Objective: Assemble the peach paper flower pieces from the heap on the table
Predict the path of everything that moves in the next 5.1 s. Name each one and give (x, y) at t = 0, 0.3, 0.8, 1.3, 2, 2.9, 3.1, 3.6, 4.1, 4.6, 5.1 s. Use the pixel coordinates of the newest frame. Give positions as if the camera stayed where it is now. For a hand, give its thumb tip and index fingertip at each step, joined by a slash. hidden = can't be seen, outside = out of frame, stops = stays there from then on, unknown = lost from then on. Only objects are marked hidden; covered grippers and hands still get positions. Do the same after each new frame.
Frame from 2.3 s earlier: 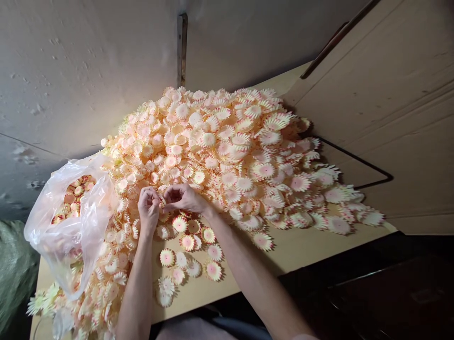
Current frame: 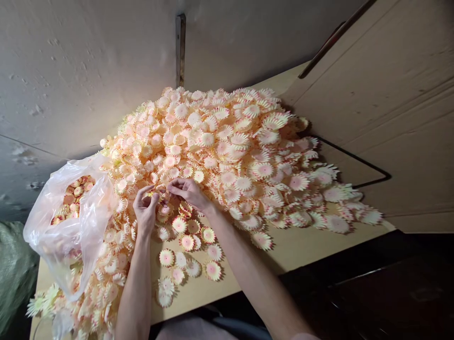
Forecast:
small stack of peach paper flowers: (152, 195) (161, 192) (162, 191) (166, 192) (167, 192) (143, 188) (157, 188) (164, 191) (165, 193) (153, 188) (154, 187)
pale pink paper flower piece: hidden hidden hidden hidden hidden (162, 195) (168, 188) hidden hidden hidden hidden
left hand: (158, 195)/(155, 188) (163, 198)/(159, 184) (165, 197)/(160, 185) (170, 200)/(164, 185) (170, 200)/(165, 185) (142, 190)/(140, 183) (158, 193)/(154, 182) (167, 198)/(164, 185) (169, 199)/(166, 186) (155, 192)/(151, 181) (154, 192)/(152, 183)
right hand: (169, 190)/(168, 191) (172, 188)/(171, 187) (171, 192)/(170, 188) (171, 194)/(170, 187) (172, 193)/(170, 187) (171, 196)/(169, 191) (172, 188)/(172, 185) (171, 191)/(180, 193) (169, 194)/(166, 193) (167, 196)/(168, 198) (169, 200)/(171, 202)

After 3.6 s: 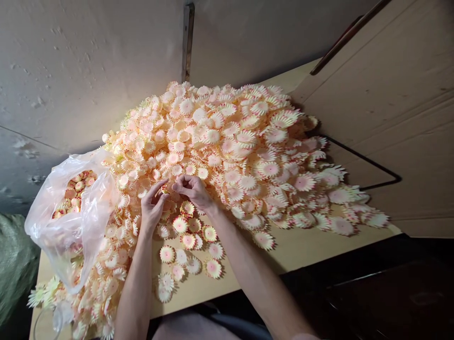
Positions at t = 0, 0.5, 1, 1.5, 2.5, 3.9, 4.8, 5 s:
small stack of peach paper flowers: (166, 187) (167, 189) (155, 184) (156, 183) (169, 190) stops
left hand: (169, 194)/(166, 182) (171, 196)/(169, 182) (157, 189)/(153, 177) (156, 188)/(154, 179) (173, 197)/(171, 183) (169, 194)/(166, 183) stops
right hand: (173, 187)/(182, 190) (172, 190)/(168, 189) (169, 192)/(170, 195) (171, 197)/(172, 199) (172, 191)/(172, 193) (174, 188)/(172, 189) (172, 191)/(170, 193) (173, 191)/(171, 194)

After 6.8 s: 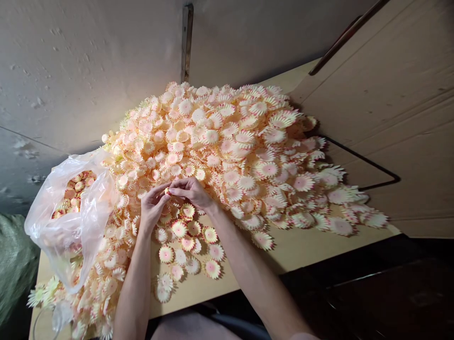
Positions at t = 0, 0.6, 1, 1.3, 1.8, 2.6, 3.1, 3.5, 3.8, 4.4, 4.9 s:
small stack of peach paper flowers: (167, 191) (167, 191) (167, 191) (168, 191) (167, 189) (164, 189) (150, 191) (151, 188) (155, 189) (167, 190) (167, 189)
pale pink paper flower piece: hidden hidden hidden hidden hidden hidden (162, 191) (170, 180) hidden hidden hidden
left hand: (169, 196)/(168, 186) (169, 195)/(168, 185) (170, 195)/(168, 185) (170, 196)/(168, 185) (170, 195)/(167, 183) (165, 193)/(164, 185) (153, 188)/(150, 184) (147, 188)/(146, 186) (160, 190)/(154, 184) (167, 195)/(165, 184) (167, 195)/(165, 185)
right hand: (171, 192)/(169, 194) (172, 192)/(169, 194) (172, 192)/(170, 194) (172, 192)/(171, 195) (172, 190)/(172, 195) (170, 192)/(168, 194) (171, 194)/(172, 195) (177, 185)/(177, 186) (174, 184)/(173, 185) (171, 193)/(168, 195) (172, 192)/(168, 193)

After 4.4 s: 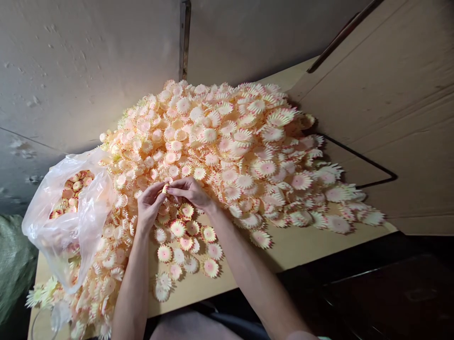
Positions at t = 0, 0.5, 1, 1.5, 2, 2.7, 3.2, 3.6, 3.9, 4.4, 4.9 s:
small stack of peach paper flowers: (165, 189) (165, 188) (165, 188) (158, 189) (161, 189) (163, 188) (155, 185) (162, 189) (155, 189) (158, 189) (151, 190)
left hand: (165, 194)/(164, 183) (165, 194)/(163, 184) (165, 194)/(162, 183) (157, 190)/(157, 183) (162, 192)/(159, 184) (163, 193)/(161, 184) (157, 188)/(154, 181) (162, 191)/(163, 191) (158, 188)/(160, 187) (159, 189)/(162, 189) (154, 188)/(157, 191)
right hand: (169, 192)/(166, 194) (170, 191)/(167, 192) (170, 191)/(168, 192) (170, 192)/(167, 194) (168, 193)/(165, 193) (170, 193)/(167, 192) (169, 194)/(170, 195) (168, 194)/(167, 194) (168, 194)/(168, 194) (167, 195)/(167, 194) (178, 193)/(178, 193)

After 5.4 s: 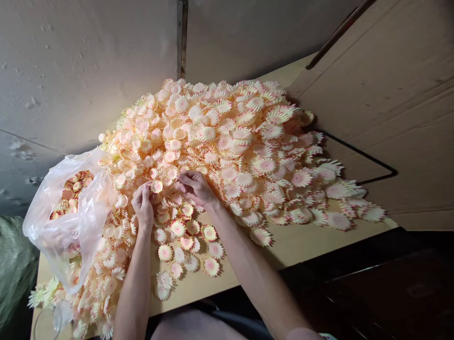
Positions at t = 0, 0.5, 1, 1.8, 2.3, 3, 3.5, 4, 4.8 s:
small stack of peach paper flowers: (154, 190) (159, 192) (160, 191) (163, 187) (163, 189) (167, 188) (153, 184) (140, 189) (159, 186)
right hand: (180, 176)/(180, 182) (167, 189)/(167, 191) (168, 189)/(168, 191) (169, 186)/(167, 188) (168, 193)/(168, 188) (169, 191)/(173, 185) (170, 186)/(177, 183) (176, 178)/(176, 181) (168, 188)/(168, 189)

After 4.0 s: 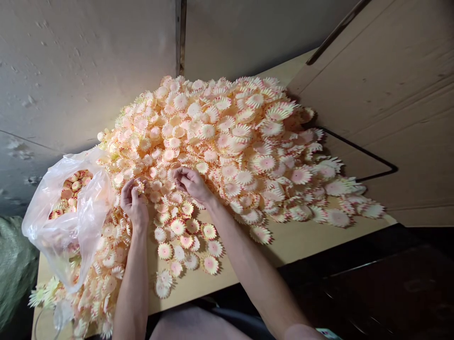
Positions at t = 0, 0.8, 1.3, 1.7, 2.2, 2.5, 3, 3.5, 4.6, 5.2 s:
small stack of peach paper flowers: (139, 188) (159, 185) (159, 187) (154, 182) (161, 186) (162, 187) (162, 186) (151, 183) (163, 188) (165, 189)
left hand: (137, 187)/(135, 180) (165, 191)/(157, 179) (166, 193)/(157, 182) (157, 187)/(149, 175) (165, 193)/(158, 181) (166, 194)/(159, 182) (165, 192)/(160, 181) (153, 187)/(149, 179) (166, 194)/(160, 182) (168, 195)/(163, 184)
right hand: (175, 177)/(175, 180) (168, 187)/(168, 188) (168, 180)/(172, 184) (171, 179)/(174, 182) (168, 192)/(166, 190) (168, 191)/(166, 189) (168, 189)/(168, 193) (177, 170)/(179, 175) (168, 192)/(165, 193) (168, 192)/(167, 194)

